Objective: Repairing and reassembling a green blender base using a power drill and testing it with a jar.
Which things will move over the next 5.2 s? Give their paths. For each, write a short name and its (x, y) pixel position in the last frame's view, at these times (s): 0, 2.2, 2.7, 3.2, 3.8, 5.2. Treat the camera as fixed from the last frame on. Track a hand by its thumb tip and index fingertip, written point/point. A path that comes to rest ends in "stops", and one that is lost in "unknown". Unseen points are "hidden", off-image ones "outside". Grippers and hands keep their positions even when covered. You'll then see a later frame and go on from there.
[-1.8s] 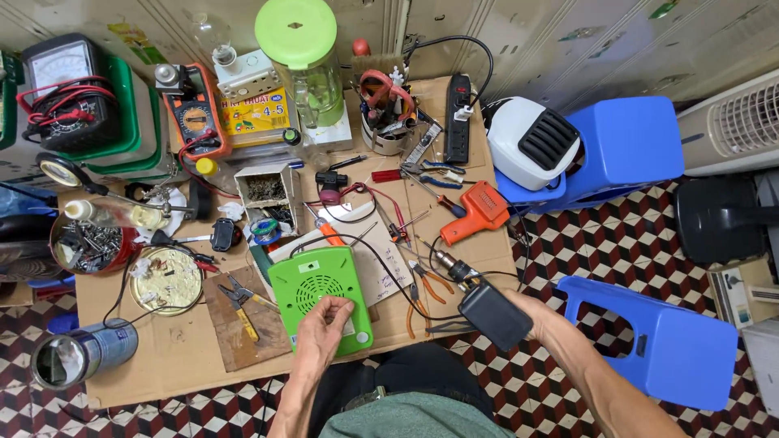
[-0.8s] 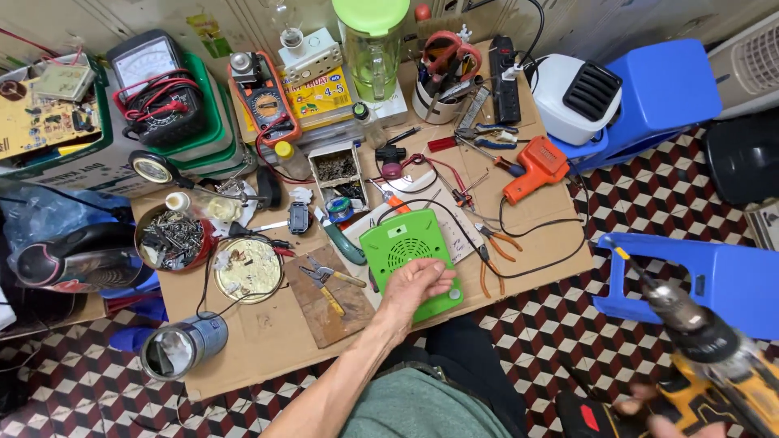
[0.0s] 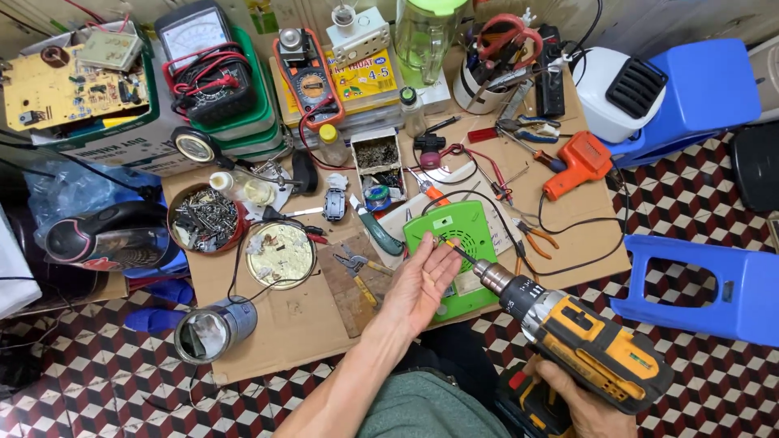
yellow and black cordless drill: (582, 347) hidden (531, 413) (530, 414) (521, 407) (522, 395)
left hand: (427, 239)/(439, 240) (430, 268)/(385, 246) (452, 267)/(418, 246) (451, 265)/(418, 246) (452, 269)/(421, 246) (452, 267)/(426, 244)

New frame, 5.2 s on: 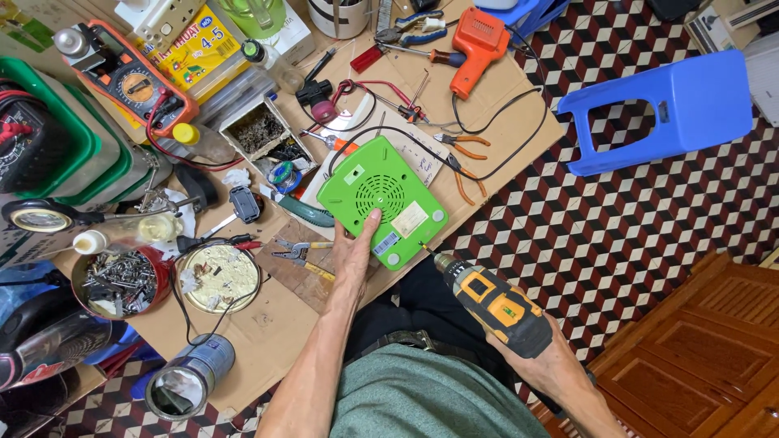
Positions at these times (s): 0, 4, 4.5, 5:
green blender base: (382, 202) (377, 225) (377, 225) (387, 225)
yellow and black cordless drill: (494, 305) hidden hidden (518, 305)
left hand: (379, 216)/(350, 203) (319, 229)/(325, 208) (338, 218)/(341, 197) (382, 231)/(354, 177)

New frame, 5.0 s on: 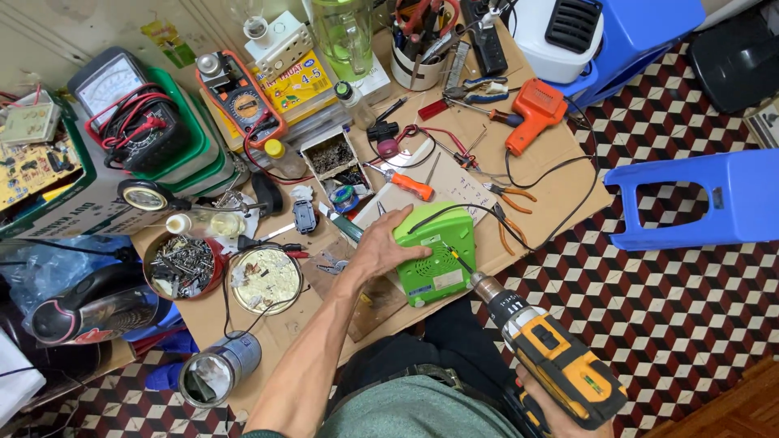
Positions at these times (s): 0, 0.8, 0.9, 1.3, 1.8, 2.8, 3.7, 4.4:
yellow and black cordless drill: (550, 353) (519, 313) (518, 312) (511, 304) (507, 299) stops
left hand: (429, 258)/(411, 206) (421, 237)/(394, 206) (422, 238)/(394, 206) (428, 242)/(398, 207) (431, 244)/(400, 207) stops
right hand: (531, 415)/(532, 391) (493, 339)/(495, 323) (493, 336)/(494, 321) (488, 330)/(491, 314) (484, 326)/(487, 311) (481, 319)/(481, 308) stops

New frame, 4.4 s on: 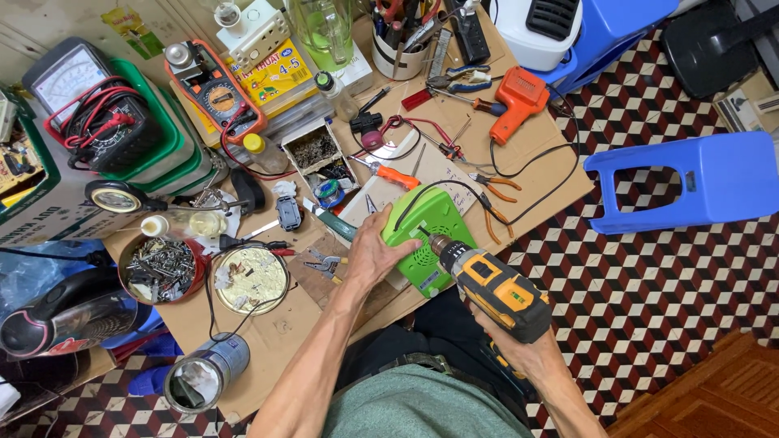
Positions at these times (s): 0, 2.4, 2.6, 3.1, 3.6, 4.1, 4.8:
yellow and black cordless drill: (495, 290) (573, 345) (600, 351) (574, 346) (552, 317) (539, 301) (538, 295)
left hand: (421, 248)/(388, 205) (419, 260)/(423, 252) (454, 269)/(453, 256) (478, 257)/(476, 249) (455, 237)/(461, 232) (456, 239)/(458, 233) (443, 217)/(404, 201)
right hand: (474, 317)/(473, 304) (546, 378)/(553, 348) (567, 381)/(571, 355) (566, 371)/(570, 320) (538, 337)/(552, 288) (526, 326)/(528, 303) (523, 316)/(519, 307)

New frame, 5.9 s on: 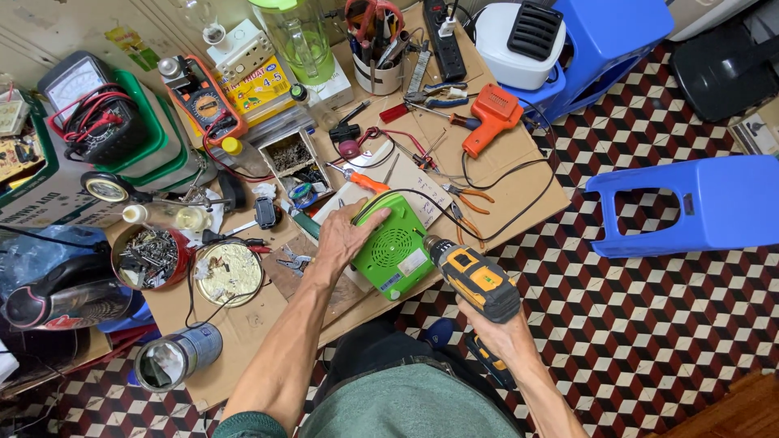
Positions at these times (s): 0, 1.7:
yellow and black cordless drill: (477, 282) (470, 299)
right hand: (461, 303)/(463, 295) (467, 318)/(467, 257)

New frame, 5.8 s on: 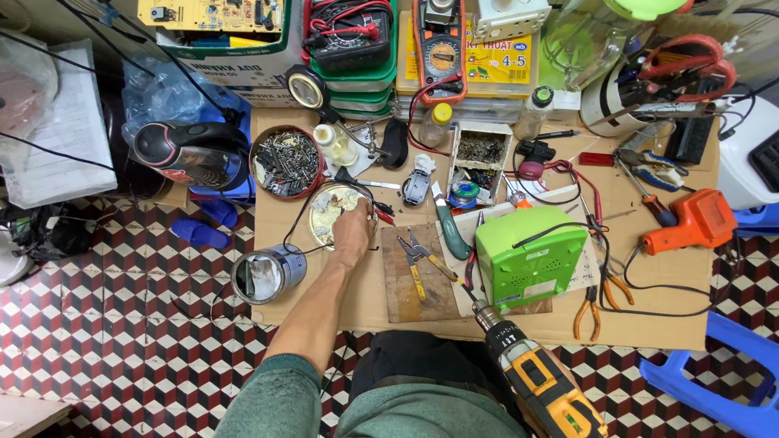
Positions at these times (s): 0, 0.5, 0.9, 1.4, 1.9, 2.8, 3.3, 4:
left hand: (372, 220)/(369, 213) (373, 219)/(369, 211) (397, 231)/(393, 228) (487, 320)/(493, 308) (510, 333)/(518, 319) (509, 339)/(522, 318) (519, 345)/(525, 332) (540, 326)/(537, 303)

